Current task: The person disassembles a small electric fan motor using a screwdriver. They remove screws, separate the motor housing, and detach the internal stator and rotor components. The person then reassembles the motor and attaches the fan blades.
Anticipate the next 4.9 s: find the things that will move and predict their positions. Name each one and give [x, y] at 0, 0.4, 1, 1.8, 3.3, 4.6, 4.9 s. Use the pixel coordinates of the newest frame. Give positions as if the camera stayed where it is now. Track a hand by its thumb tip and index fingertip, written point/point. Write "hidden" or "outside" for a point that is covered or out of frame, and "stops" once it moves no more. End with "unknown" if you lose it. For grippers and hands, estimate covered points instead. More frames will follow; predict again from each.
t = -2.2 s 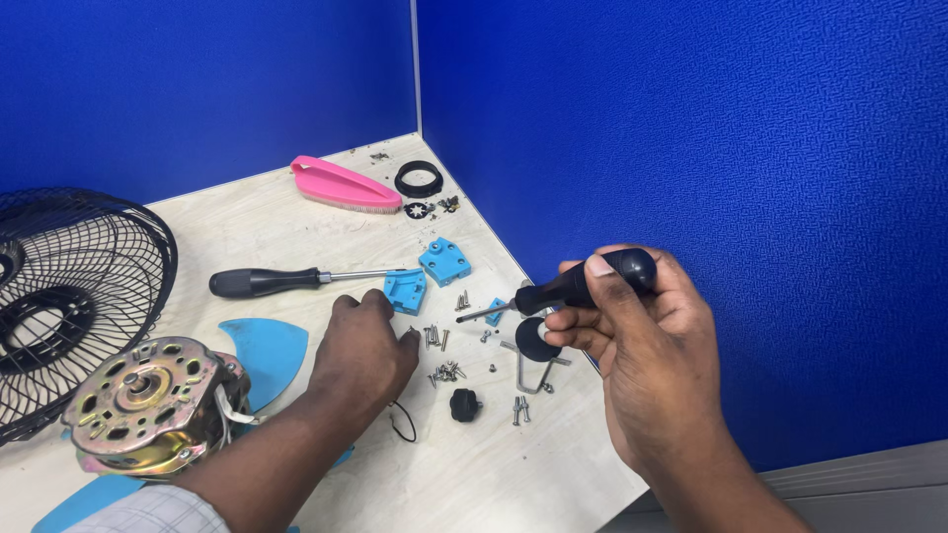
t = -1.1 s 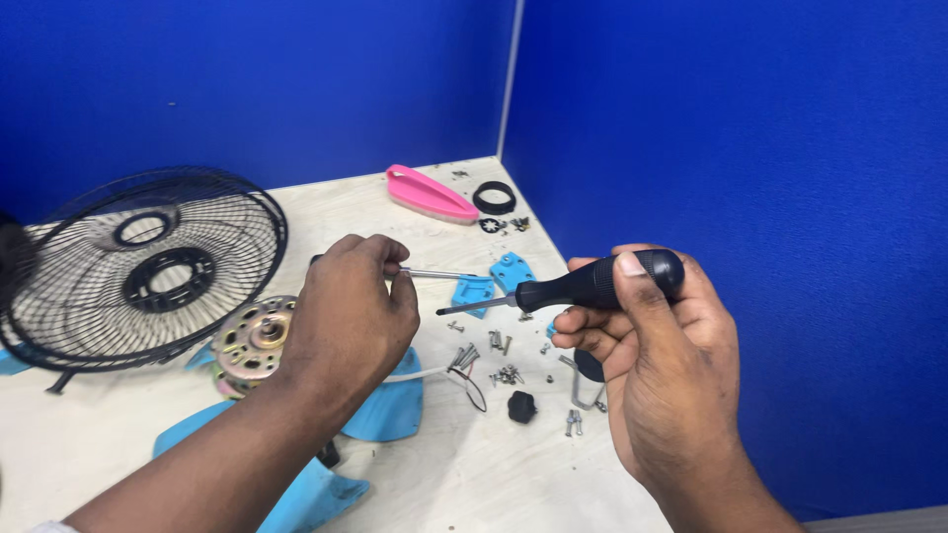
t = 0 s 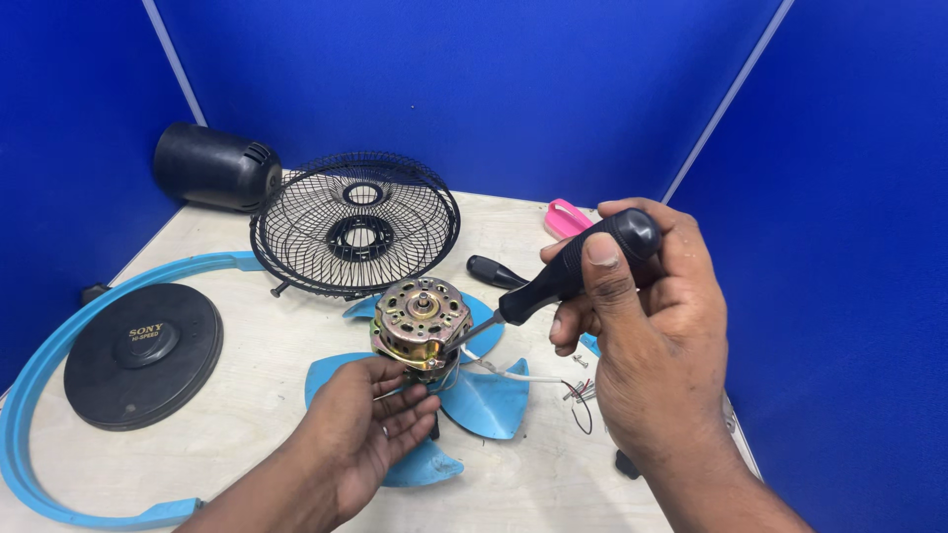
black-handled screwdriver: [545, 287] [529, 285] [533, 294] [457, 251] [401, 240] [399, 260] [393, 263]
left hand: [395, 365]/[413, 378] [417, 371]/[433, 379] [416, 369]/[438, 381] [433, 365]/[437, 367] [399, 368]/[410, 382] [404, 364]/[421, 383] [410, 370]/[426, 381]
right hand: [605, 237]/[601, 220] [577, 231]/[571, 218] [599, 242]/[574, 212] [427, 201]/[463, 140] [390, 202]/[421, 156] [381, 241]/[402, 189] [373, 254]/[385, 197]

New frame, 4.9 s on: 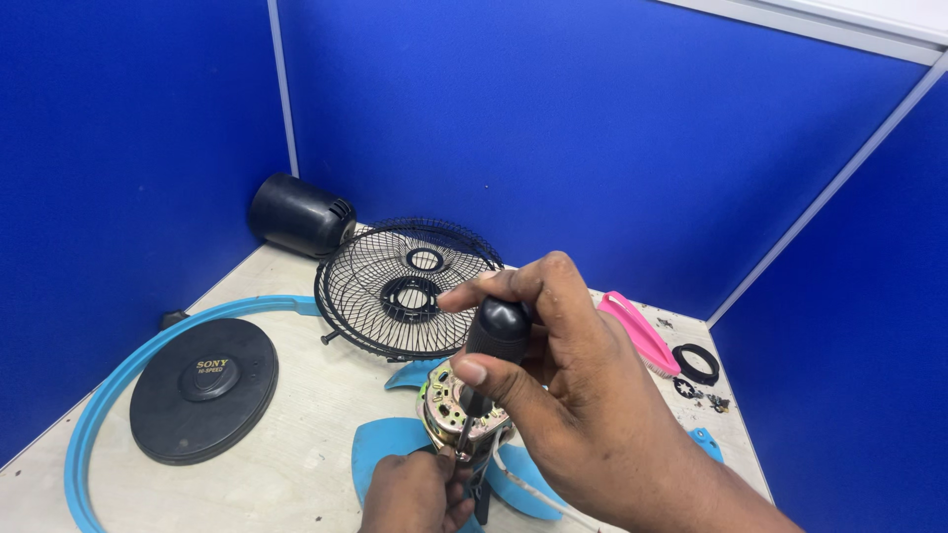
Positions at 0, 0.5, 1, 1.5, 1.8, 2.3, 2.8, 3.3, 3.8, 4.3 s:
black-handled screwdriver: [483, 375] [496, 379] [506, 379] [507, 364] [494, 367] [493, 360] [495, 364] [508, 362] [500, 365] [499, 350]
metal fan motor with blue blades: [467, 409] [475, 412] [479, 419] [480, 407] [486, 414] [489, 412] [493, 418] [501, 423] [499, 417] [491, 408]
left hand: [446, 449]/[460, 463] [456, 460]/[445, 452] [523, 441]/[421, 368] [517, 443]/[468, 379] [522, 454]/[494, 393] [437, 431]/[445, 452] [436, 434]/[446, 441] [426, 415]/[443, 440] [432, 428]/[442, 443] [430, 425]/[438, 438]
right hand: [466, 363]/[484, 309] [476, 325]/[499, 302] [452, 313]/[502, 299] [470, 311]/[497, 307] [456, 353]/[476, 317] [464, 355]/[518, 288] [494, 356]/[532, 268] [485, 364]/[528, 281] [486, 317]/[508, 275] [520, 293]/[515, 246]

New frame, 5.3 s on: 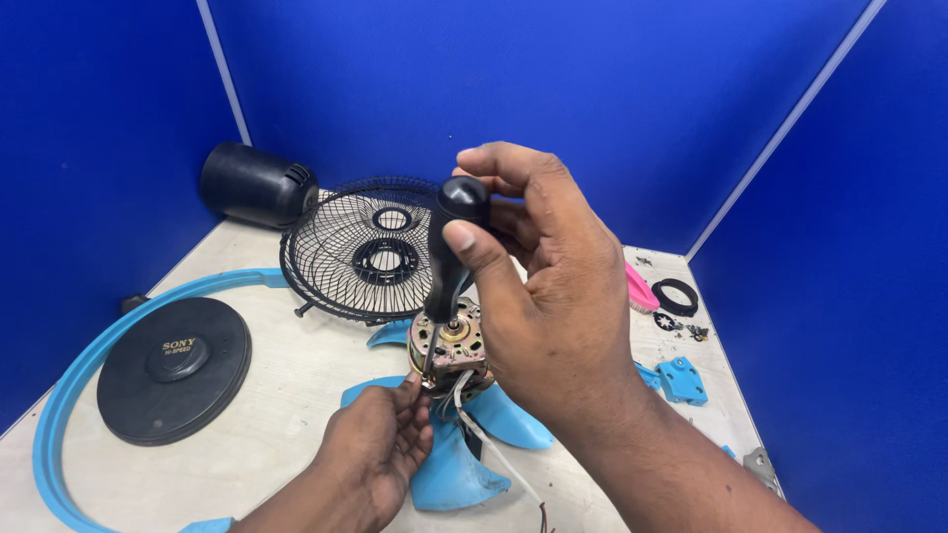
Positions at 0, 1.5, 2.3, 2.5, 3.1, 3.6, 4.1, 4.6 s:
right hand: [449, 227]/[459, 172] [419, 229]/[453, 160] [418, 234]/[487, 168] [465, 219]/[461, 157] [422, 233]/[457, 174] [443, 213]/[454, 155] [416, 218]/[453, 166] [454, 207]/[456, 157]

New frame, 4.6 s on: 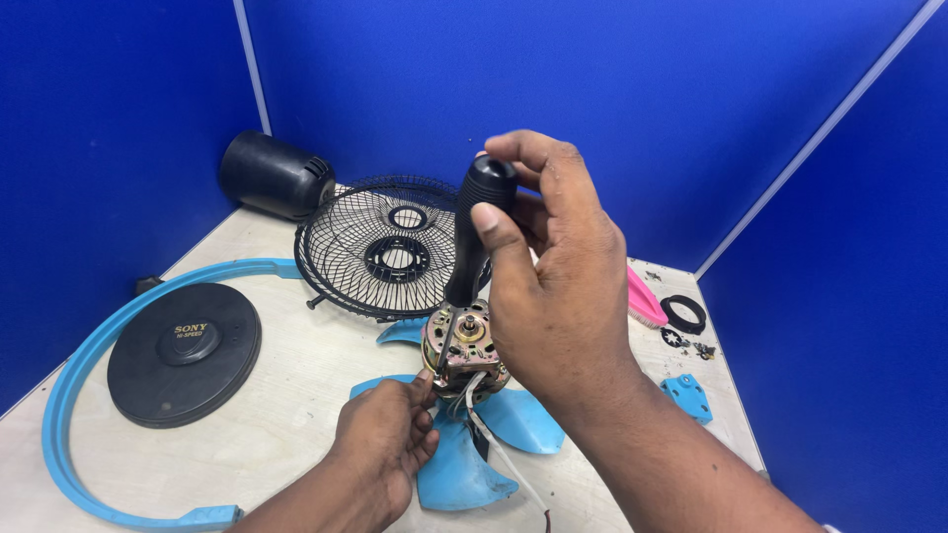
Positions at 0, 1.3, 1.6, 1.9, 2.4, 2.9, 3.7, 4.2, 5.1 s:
black-handled screwdriver: [468, 266] [463, 270] [469, 269] [467, 271] [470, 268] [471, 267] [465, 280] [463, 280] [504, 237]
silver motor housing screw: [440, 381] [440, 381] [440, 381] [440, 381] [440, 381] [440, 381] [440, 381] [440, 381] [424, 367]
left hand: [426, 378]/[432, 393] [427, 378]/[429, 394] [426, 378]/[428, 392] [426, 379]/[436, 389] [414, 387]/[434, 393] [426, 403]/[436, 397] [419, 390]/[434, 395] [421, 390]/[434, 396] [388, 376]/[416, 374]
right hand: [481, 203]/[485, 154] [454, 206]/[471, 148] [485, 211]/[488, 154] [487, 214]/[487, 147] [493, 220]/[493, 157] [459, 223]/[493, 153] [453, 241]/[479, 172] [455, 242]/[477, 175] [518, 185]/[567, 98]

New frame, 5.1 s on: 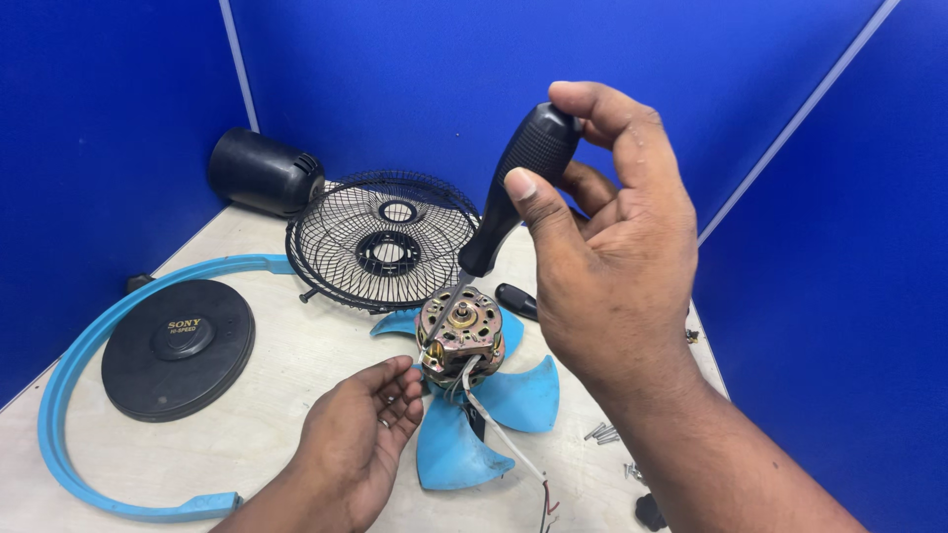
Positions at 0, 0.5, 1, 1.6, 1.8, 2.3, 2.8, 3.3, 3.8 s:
black-handled screwdriver: [498, 222] [618, 301] [727, 471] outside [583, 527] [556, 516] stops
silver motor housing screw: [419, 360] [481, 410] [578, 473] hidden hidden hidden [620, 463] [606, 448] [648, 437]
left hand: [383, 370]/[410, 368] [456, 398]/[474, 423] [566, 457]/[573, 497] [624, 461]/[615, 478] [620, 454]/[611, 470] [587, 428]/[593, 462] [609, 460]/[596, 506] [584, 438]/[598, 457] [590, 419]/[589, 399]
right hand: [510, 171]/[557, 82] [679, 236]/[728, 180] [833, 456]/[898, 464] outside outside outside [606, 499]/[608, 450] [612, 448]/[613, 440] [653, 443]/[647, 431]

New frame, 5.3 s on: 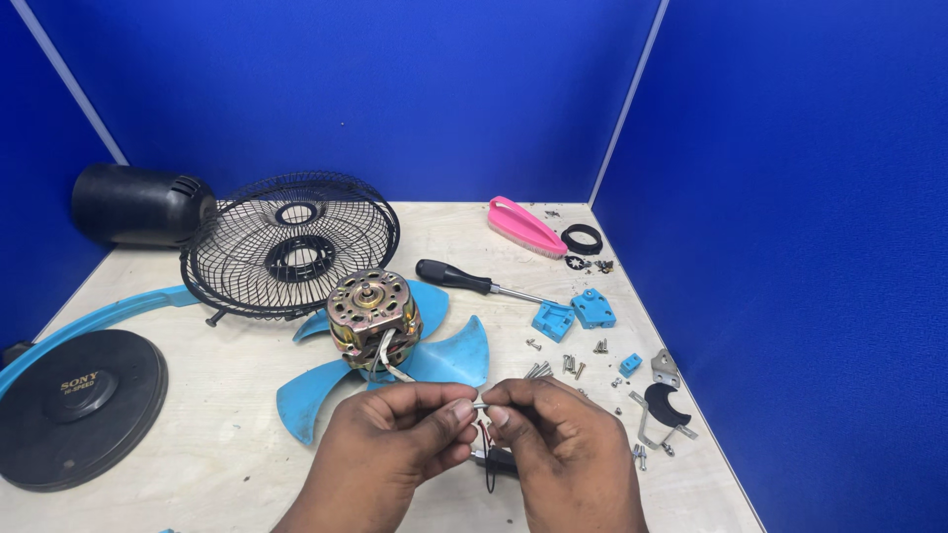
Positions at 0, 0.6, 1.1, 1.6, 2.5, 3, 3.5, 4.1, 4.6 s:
silver motor housing screw: [480, 404] [511, 411] [520, 384] [537, 386] [564, 391] [561, 390] [577, 416] [612, 485] [675, 478]
left hand: [461, 406]/[470, 405] [498, 411]/[502, 392] [487, 369]/[496, 348] [537, 392]/[505, 349] [555, 382]/[530, 372] [558, 370]/[547, 391] [574, 407]/[570, 392] [617, 484]/[604, 444] [612, 477]/[611, 463]
right hand: [498, 414]/[487, 393] [525, 379]/[524, 458] [535, 380]/[526, 413] [562, 376]/[547, 406] [588, 376]/[570, 405] [575, 381]/[564, 415] [585, 407]/[572, 438] [629, 493]/[616, 488] [674, 495]/[690, 500]

